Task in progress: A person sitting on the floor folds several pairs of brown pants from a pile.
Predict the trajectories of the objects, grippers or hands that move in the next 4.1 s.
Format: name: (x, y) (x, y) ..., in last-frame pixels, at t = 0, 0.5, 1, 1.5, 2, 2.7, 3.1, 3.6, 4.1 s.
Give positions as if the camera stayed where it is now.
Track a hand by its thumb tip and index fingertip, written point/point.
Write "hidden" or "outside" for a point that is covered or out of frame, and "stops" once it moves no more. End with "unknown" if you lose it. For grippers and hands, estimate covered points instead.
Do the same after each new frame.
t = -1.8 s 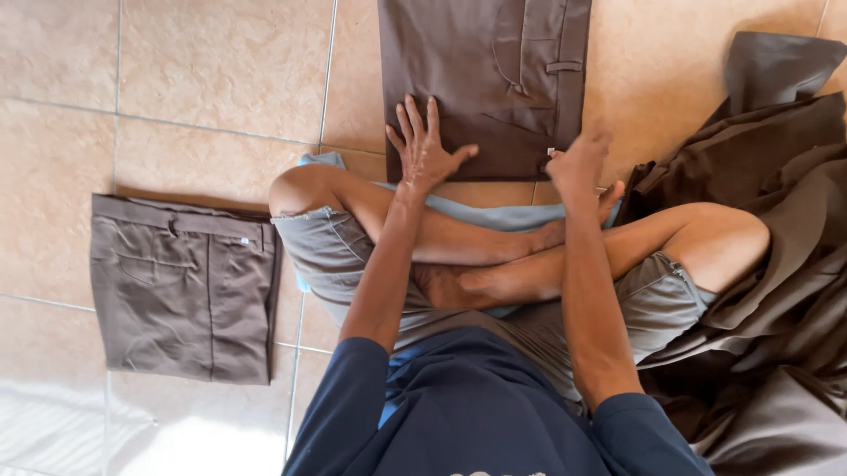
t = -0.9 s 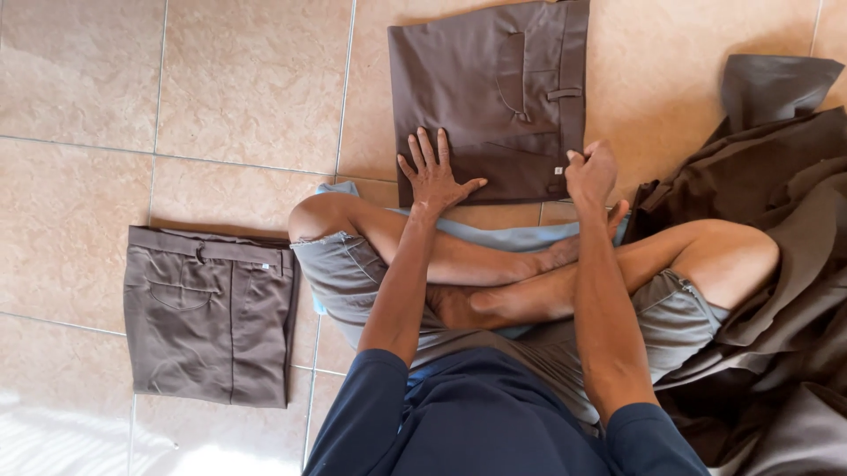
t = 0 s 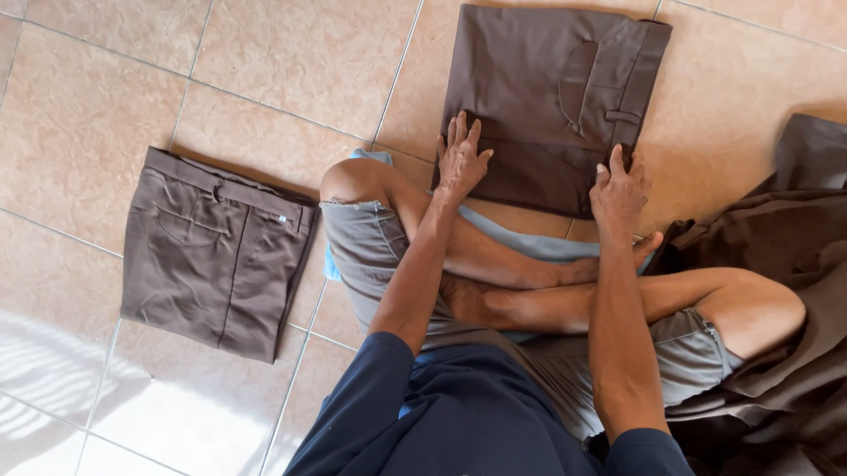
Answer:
brown pants: (549, 110) (554, 111) (554, 116) (547, 116) (387, 150) outside (137, 385) (167, 372) (174, 357)
left hand: (491, 155)/(477, 124) (462, 122)/(442, 115) (462, 114)/(449, 118) (457, 114)/(446, 106) (329, 123)/(321, 127) (28, 472)/outside (170, 429)/(176, 430) (203, 431)/(210, 435) (202, 419)/(207, 427)
right hand: (602, 165)/(622, 146) (622, 153)/(649, 153) (629, 153)/(638, 161) (622, 146)/(632, 145) (561, 95)/(562, 91) (194, 235)/(212, 225) (229, 263)/(231, 254) (247, 271)/(236, 263) (255, 265)/(247, 251)

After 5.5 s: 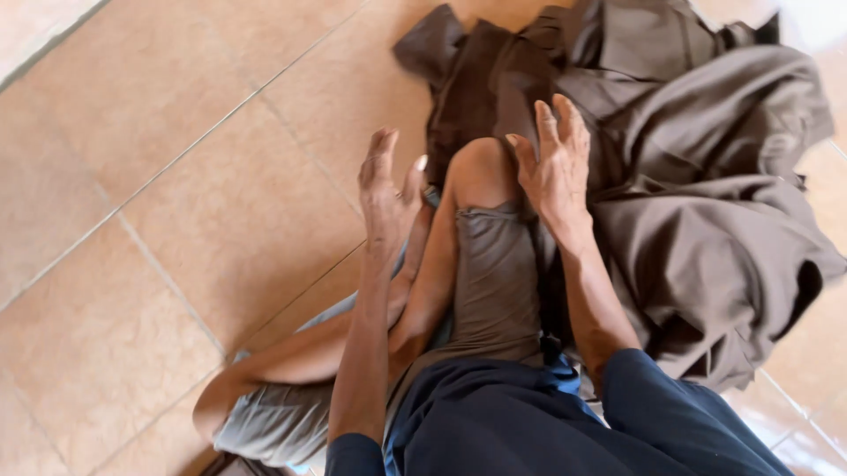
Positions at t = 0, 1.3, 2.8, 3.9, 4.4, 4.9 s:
brown pants: (708, 264) (788, 289) (385, 166) (231, 271) (277, 248) (281, 232)
left hand: (423, 164)/(396, 135) (734, 248)/(762, 218) (260, 208)/(239, 221) (246, 293)/(197, 330) (323, 269)/(287, 263) (256, 301)/(207, 317)
right hand: (513, 137)/(541, 106) (687, 280)/(813, 258) (353, 195)/(348, 174) (302, 262)/(321, 255) (325, 245)/(319, 217) (322, 193)/(323, 151)

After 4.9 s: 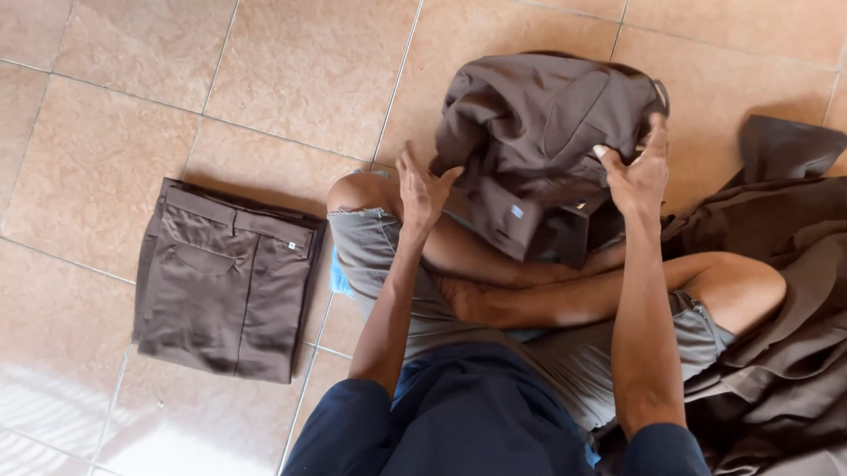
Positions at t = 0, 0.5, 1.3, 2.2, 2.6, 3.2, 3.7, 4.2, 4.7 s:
brown pants: (549, 145) (536, 147) (480, 159) (533, 129) (514, 142) (518, 160) (520, 158) (518, 160) (511, 168)
left hand: (465, 165)/(421, 134) (501, 205)/(498, 197) (419, 70)/(404, 58) (374, 131)/(371, 126) (523, 128)/(510, 92) (491, 186)/(514, 170) (528, 188)/(507, 145) (536, 171)/(531, 149) (445, 143)/(439, 141)
right hand: (601, 151)/(647, 125) (627, 148)/(623, 156) (549, 186)/(547, 192) (592, 176)/(620, 161) (521, 221)/(528, 222) (534, 153)/(559, 132) (585, 164)/(591, 147) (552, 174)/(546, 155) (559, 220)/(566, 192)

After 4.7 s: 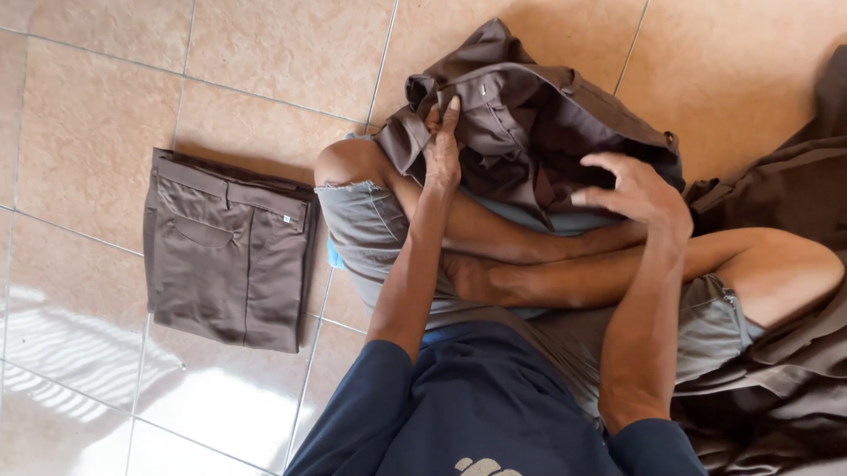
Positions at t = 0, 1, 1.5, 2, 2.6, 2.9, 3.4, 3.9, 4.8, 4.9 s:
brown pants: (529, 132) (552, 107) (557, 115) (557, 114) (541, 105) (536, 105) (602, 28) (631, 38) (667, 39) (666, 52)
left hand: (453, 106)/(448, 102) (520, 109)/(523, 89) (596, 28)/(606, 3) (624, 102)/(640, 88) (595, 86)/(582, 66) (644, 113)/(643, 90) (419, 78)/(413, 85) (420, 95)/(416, 104) (587, 132)/(608, 93) (581, 119)/(599, 98)
right hand: (581, 197)/(592, 162) (569, 180)/(587, 168) (679, 134)/(672, 135) (646, 147)/(654, 136) (572, 182)/(570, 182) (433, 157)/(450, 102) (644, 163)/(638, 150) (630, 116)/(637, 107) (630, 102)/(623, 95) (634, 103)/(628, 96)

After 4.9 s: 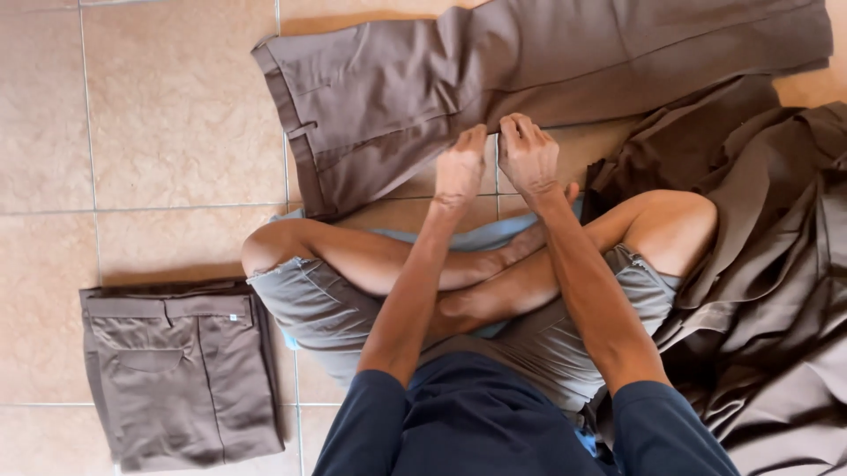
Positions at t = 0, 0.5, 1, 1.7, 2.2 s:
brown pants: (523, 77) (420, 83) (409, 108) (396, 107) (382, 112)
left hand: (475, 146)/(484, 126) (257, 125)/(256, 118) (242, 176)/(198, 165) (388, 164)/(375, 132) (393, 170)/(379, 136)
right hand: (511, 125)/(504, 121) (587, 99)/(578, 87) (515, 174)/(506, 154) (550, 130)/(571, 114) (546, 118)/(566, 116)

